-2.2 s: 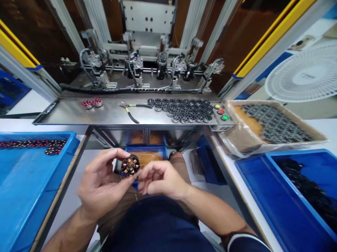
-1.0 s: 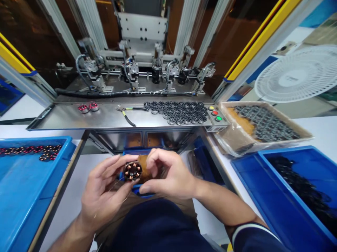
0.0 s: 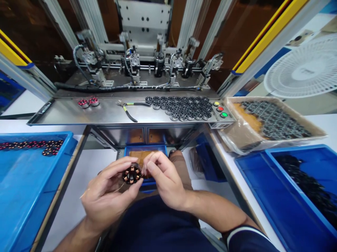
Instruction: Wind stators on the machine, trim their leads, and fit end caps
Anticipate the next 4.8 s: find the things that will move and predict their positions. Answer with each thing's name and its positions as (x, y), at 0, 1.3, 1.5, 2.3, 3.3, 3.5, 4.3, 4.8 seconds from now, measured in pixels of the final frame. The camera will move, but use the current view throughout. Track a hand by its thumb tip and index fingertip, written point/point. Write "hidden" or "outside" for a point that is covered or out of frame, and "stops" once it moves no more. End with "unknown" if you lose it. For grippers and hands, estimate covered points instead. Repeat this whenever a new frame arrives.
copper-wound stator: (132, 174) (128, 179) (130, 180) (138, 186) (137, 175) (136, 172) (135, 175) (138, 180)
left hand: (138, 180)/(131, 164) (135, 182)/(131, 164) (135, 183)/(133, 165) (145, 192)/(145, 170) (138, 191)/(138, 159) (127, 179)/(136, 161) (133, 186)/(136, 173) (139, 188)/(130, 171)
right hand: (149, 163)/(150, 168) (148, 176)/(145, 174) (144, 177)/(142, 175) (143, 205)/(142, 194) (150, 175)/(146, 178) (149, 175)/(146, 179) (146, 181)/(145, 183) (146, 170)/(149, 178)

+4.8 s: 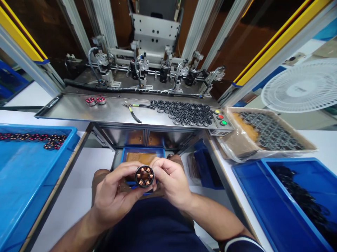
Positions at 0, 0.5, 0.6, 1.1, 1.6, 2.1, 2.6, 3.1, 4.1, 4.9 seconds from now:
copper-wound stator: (144, 176) (147, 183) (146, 184) (147, 177) (148, 180) (135, 174) (140, 170) (143, 163) (151, 170) (147, 175)
left hand: (143, 186)/(138, 167) (143, 201)/(139, 165) (137, 190)/(149, 173) (144, 183)/(148, 175) (123, 170)/(139, 156) (123, 191)/(126, 166) (141, 180)/(146, 161) (143, 175)/(135, 162) (148, 179)/(149, 160) (140, 183)/(149, 167)
right hand: (153, 167)/(154, 176) (156, 177)/(156, 180) (156, 183)/(155, 183) (156, 192)/(157, 169) (157, 172)/(154, 175) (158, 166)/(150, 173) (156, 168)/(153, 173) (154, 168)/(158, 176) (157, 182)/(159, 162) (161, 169)/(163, 173)

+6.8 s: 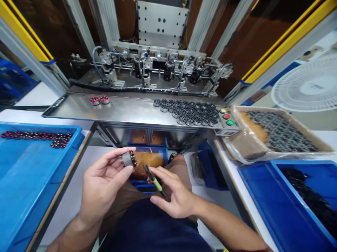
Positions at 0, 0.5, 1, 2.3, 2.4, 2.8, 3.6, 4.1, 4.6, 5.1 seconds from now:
copper-wound stator: (129, 160) (130, 163) (128, 165) (133, 173) (134, 171) (132, 170) (133, 169) (77, 188) (37, 148) (44, 141)
green and black cutting pliers: (156, 183) (153, 184) (154, 184) (163, 179) (166, 183) (164, 192) (160, 187) (155, 163) (131, 103) (131, 104)
left hand: (131, 164)/(128, 148) (134, 167)/(130, 151) (126, 168)/(126, 160) (132, 178)/(128, 167) (132, 178)/(130, 165) (128, 175)/(134, 165) (127, 177)/(130, 165) (72, 189)/(61, 177) (39, 142)/(36, 140) (49, 137)/(43, 134)
right hand: (152, 202)/(148, 168) (151, 198)/(144, 170) (156, 196)/(144, 169) (167, 192)/(153, 163) (170, 198)/(154, 167) (176, 215)/(152, 179) (166, 209)/(145, 183) (159, 171)/(147, 151) (132, 108)/(133, 102) (132, 109)/(134, 104)

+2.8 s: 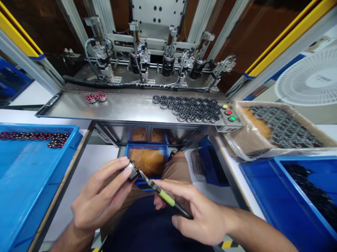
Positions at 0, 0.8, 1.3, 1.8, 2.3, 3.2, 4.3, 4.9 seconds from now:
copper-wound stator: (131, 171) (133, 170) (78, 189) (37, 149) (43, 142) hidden (45, 146) (45, 146)
green and black cutting pliers: (164, 195) (161, 189) (157, 163) (130, 101) (130, 101) (130, 103) (134, 106) (134, 106)
red-wound stator: (91, 98) (91, 98) (91, 98) (91, 98) (91, 98) (67, 93) (141, 166) (141, 174)
left hand: (126, 177)/(132, 168) (126, 179)/(128, 168) (69, 193)/(57, 180) (35, 143)/(32, 141) (46, 137)/(39, 134) (82, 95)/(64, 85) (144, 173)/(127, 147) (148, 182)/(134, 149)
right hand: (177, 218)/(151, 181) (167, 212)/(144, 185) (160, 172)/(146, 151) (130, 106)/(131, 99) (130, 106)/(132, 101) (128, 107)/(132, 102) (148, 199)/(142, 187) (154, 185)/(160, 187)

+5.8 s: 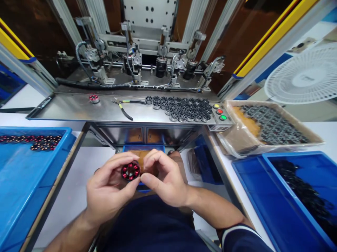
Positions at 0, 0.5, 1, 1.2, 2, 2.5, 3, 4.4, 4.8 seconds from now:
red-wound stator: (130, 172) (128, 174) (122, 170) (122, 170) (124, 174) (121, 176) (126, 180) (128, 164) (128, 173)
left hand: (138, 176)/(133, 159) (134, 179)/(129, 163) (129, 174)/(123, 159) (129, 174)/(124, 157) (132, 178)/(126, 160) (129, 177)/(123, 161) (132, 187)/(132, 165) (109, 175)/(126, 159) (106, 182)/(113, 162)
right hand: (140, 177)/(147, 172) (135, 178)/(143, 167) (138, 173)/(143, 175) (134, 183)/(141, 172) (141, 173)/(141, 176) (136, 179)/(133, 182) (130, 197)/(128, 183) (141, 166)/(139, 171) (139, 168)/(138, 171)

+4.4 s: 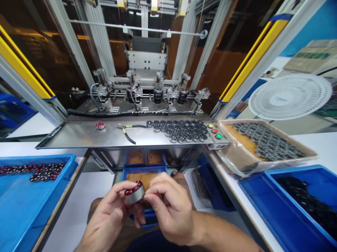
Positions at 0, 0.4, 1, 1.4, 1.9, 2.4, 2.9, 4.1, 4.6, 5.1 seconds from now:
red-wound stator: (135, 193) (136, 203) (138, 189) (136, 190) (137, 192) (138, 195) (134, 198) (135, 192) (132, 183) (133, 186)
left hand: (120, 206)/(134, 187) (118, 214)/(122, 190) (126, 204)/(123, 182) (138, 196)/(142, 180) (135, 210)/(131, 185) (135, 197)/(140, 183) (107, 196)/(122, 176) (136, 211)/(124, 185) (133, 193)/(126, 177) (135, 199)/(130, 181)
right hand: (149, 194)/(148, 200) (149, 196)/(147, 200) (150, 181)/(150, 189) (148, 198)/(146, 192) (150, 191)/(147, 195) (149, 191)/(144, 197) (148, 184)/(146, 193) (146, 182)/(148, 188) (140, 190)/(145, 200) (150, 187)/(131, 199)

